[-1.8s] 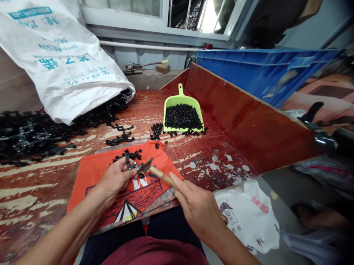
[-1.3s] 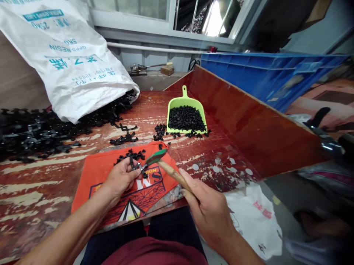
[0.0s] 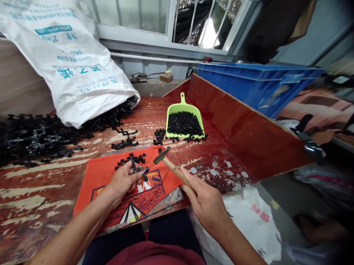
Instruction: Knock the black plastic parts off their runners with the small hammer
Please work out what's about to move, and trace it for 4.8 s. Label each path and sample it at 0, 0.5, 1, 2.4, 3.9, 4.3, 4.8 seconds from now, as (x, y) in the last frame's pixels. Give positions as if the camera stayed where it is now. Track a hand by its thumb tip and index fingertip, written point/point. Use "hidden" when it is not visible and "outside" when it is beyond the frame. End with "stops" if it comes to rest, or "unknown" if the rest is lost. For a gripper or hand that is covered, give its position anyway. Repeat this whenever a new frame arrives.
small hammer with wooden handle: (178, 173) (174, 175) (183, 164) (190, 172) stops
left hand: (147, 171)/(139, 167) (146, 171)/(138, 168) (143, 171)/(136, 168) (119, 171)/(121, 173) (105, 183)/(111, 184) (91, 191)/(91, 196) (115, 165)/(120, 168)
right hand: (187, 188)/(180, 169) (184, 192)/(176, 173) (192, 172)/(186, 166) (148, 162)/(146, 165) (114, 194)/(109, 199) (122, 167)/(116, 169) (131, 162)/(130, 165)

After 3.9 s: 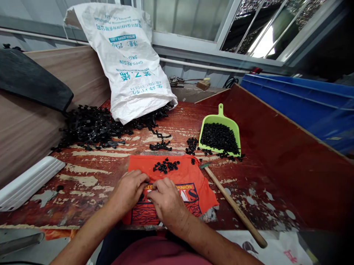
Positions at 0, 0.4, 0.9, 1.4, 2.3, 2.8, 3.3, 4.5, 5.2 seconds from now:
left hand: (145, 182)/(149, 183) (134, 185)/(134, 190) (153, 166)/(157, 170) (143, 171)/(147, 174) (154, 163)/(156, 166) (145, 171)/(143, 176) (147, 158)/(147, 157) (170, 169)/(173, 172) (161, 186)/(159, 189)
right hand: (153, 195)/(148, 198) (162, 171)/(156, 171) (168, 167)/(166, 169) (155, 179)/(155, 180) (169, 165)/(169, 166) (156, 167)/(157, 170) (166, 156)/(164, 153) (177, 174)/(173, 175) (178, 189)/(170, 187)

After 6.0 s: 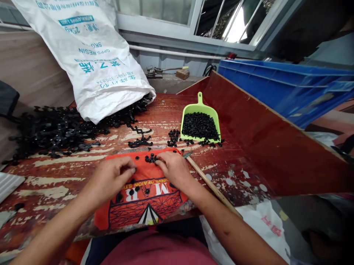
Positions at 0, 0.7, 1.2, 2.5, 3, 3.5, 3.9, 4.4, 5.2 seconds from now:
left hand: (134, 171)/(133, 176) (131, 195)/(131, 196) (148, 163)/(150, 165) (134, 159)/(134, 162) (141, 181)/(140, 188) (145, 178)/(143, 182) (146, 158)/(147, 162) (138, 159)/(140, 162) (142, 169)/(141, 173)
right hand: (155, 164)/(155, 163) (162, 170)/(157, 169) (162, 169)/(159, 170) (167, 163)/(168, 162) (151, 169)/(151, 169) (159, 188)/(157, 185) (149, 160)/(149, 162) (152, 171)/(149, 176) (156, 159)/(156, 160)

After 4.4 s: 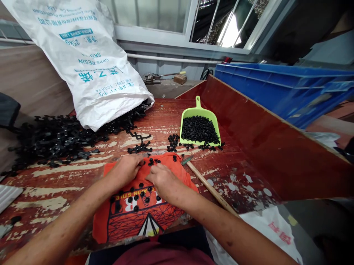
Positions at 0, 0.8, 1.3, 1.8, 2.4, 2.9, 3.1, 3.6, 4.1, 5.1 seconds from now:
left hand: (139, 165)/(141, 168) (142, 176)/(142, 179) (141, 166)/(145, 166) (140, 160)/(142, 164) (110, 178)/(116, 176) (134, 158)/(141, 157) (145, 154)/(149, 157) (119, 169)/(118, 172) (142, 154)/(146, 157) (109, 189)/(105, 194)
right hand: (153, 178)/(150, 183) (156, 165)/(157, 166) (160, 178)/(158, 174) (152, 163)/(151, 166) (127, 174)/(126, 177) (160, 155)/(156, 156) (150, 161)/(149, 163) (130, 168)/(134, 171) (167, 156)/(162, 156) (120, 181)/(122, 181)

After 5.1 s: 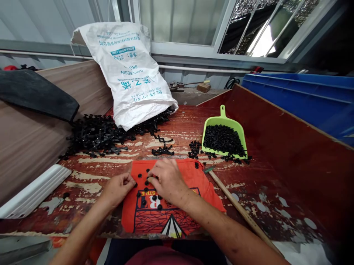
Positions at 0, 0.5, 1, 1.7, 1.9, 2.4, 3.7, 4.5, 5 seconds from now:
small hammer with wooden handle: (232, 199) (232, 199) (232, 199) (232, 191) (228, 190) (233, 188) (193, 217) (193, 219) (179, 210)
branched black plastic runner: (162, 140) (162, 140) (162, 140) (166, 135) (166, 136) (139, 198) (129, 206) (131, 207) (133, 204)
left hand: (136, 183)/(132, 188) (129, 182)/(129, 185) (157, 145)/(157, 147) (172, 135)/(170, 135) (165, 125)/(165, 129) (134, 183)/(139, 180) (140, 201)/(136, 211) (142, 203)/(139, 207) (142, 203)/(137, 203)
right hand: (149, 178)/(150, 178) (143, 177)/(146, 182) (186, 197)/(178, 198) (228, 196)/(226, 186) (228, 195)/(226, 192) (234, 194)/(230, 185) (195, 223)/(189, 228) (194, 224)/(187, 224) (181, 215)/(174, 212)

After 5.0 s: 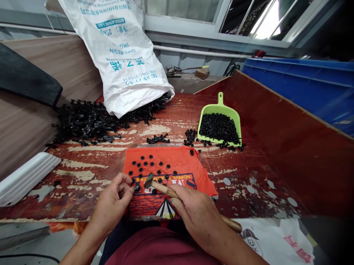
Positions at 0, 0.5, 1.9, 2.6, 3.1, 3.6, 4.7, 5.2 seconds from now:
small hammer with wooden handle: (171, 193) (161, 188) (148, 186) (141, 199) (165, 187) (168, 187) (167, 187) (154, 181)
branched black plastic runner: (127, 190) (128, 187) (124, 189) (118, 193) (118, 199) (125, 192) stops
left hand: (135, 188)/(131, 188) (135, 188)/(130, 188) (132, 196)/(131, 187) (110, 184)/(115, 179) (125, 182)/(122, 197) (128, 179)/(126, 189) stops
right hand: (175, 198)/(168, 196) (163, 197)/(156, 177) (143, 196)/(147, 195) (133, 215)/(136, 207) (166, 192)/(167, 199) (170, 193)/(167, 196) (169, 191)/(165, 194) (157, 188)/(151, 171)

